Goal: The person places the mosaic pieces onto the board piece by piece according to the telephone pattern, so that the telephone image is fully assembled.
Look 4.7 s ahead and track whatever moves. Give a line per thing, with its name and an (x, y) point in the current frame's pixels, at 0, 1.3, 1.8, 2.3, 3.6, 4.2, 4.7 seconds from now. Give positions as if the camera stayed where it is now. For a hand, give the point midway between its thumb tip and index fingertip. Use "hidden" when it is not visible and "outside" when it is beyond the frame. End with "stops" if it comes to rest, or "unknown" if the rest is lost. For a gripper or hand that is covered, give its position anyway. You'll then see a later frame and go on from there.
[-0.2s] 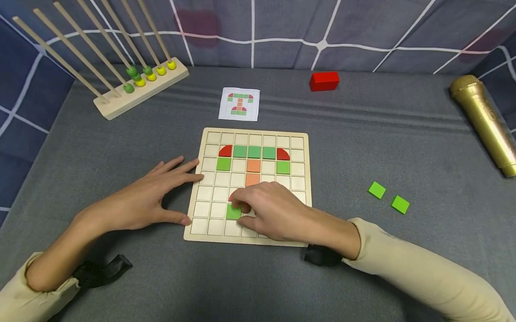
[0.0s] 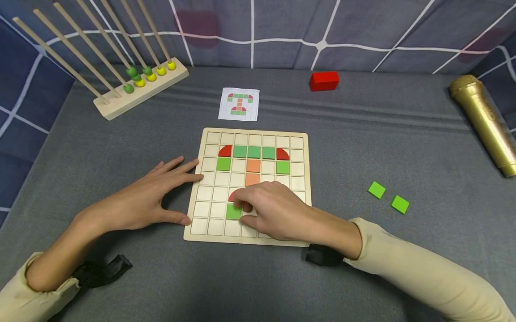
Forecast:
light green square tile: (377, 190) (377, 190) (372, 188) (370, 191) (250, 208) stops
right hand: (236, 217) (357, 191) (373, 191) (373, 195) (250, 215) stops

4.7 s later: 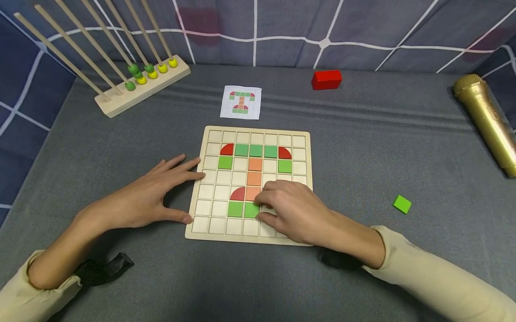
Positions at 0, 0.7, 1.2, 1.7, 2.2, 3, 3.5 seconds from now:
light green square tile: (402, 204) (402, 204) (402, 204) (397, 206) (392, 205) (294, 208) hidden
right hand: (256, 214) (353, 200) (402, 204) (400, 208) (394, 208) (292, 214) unknown

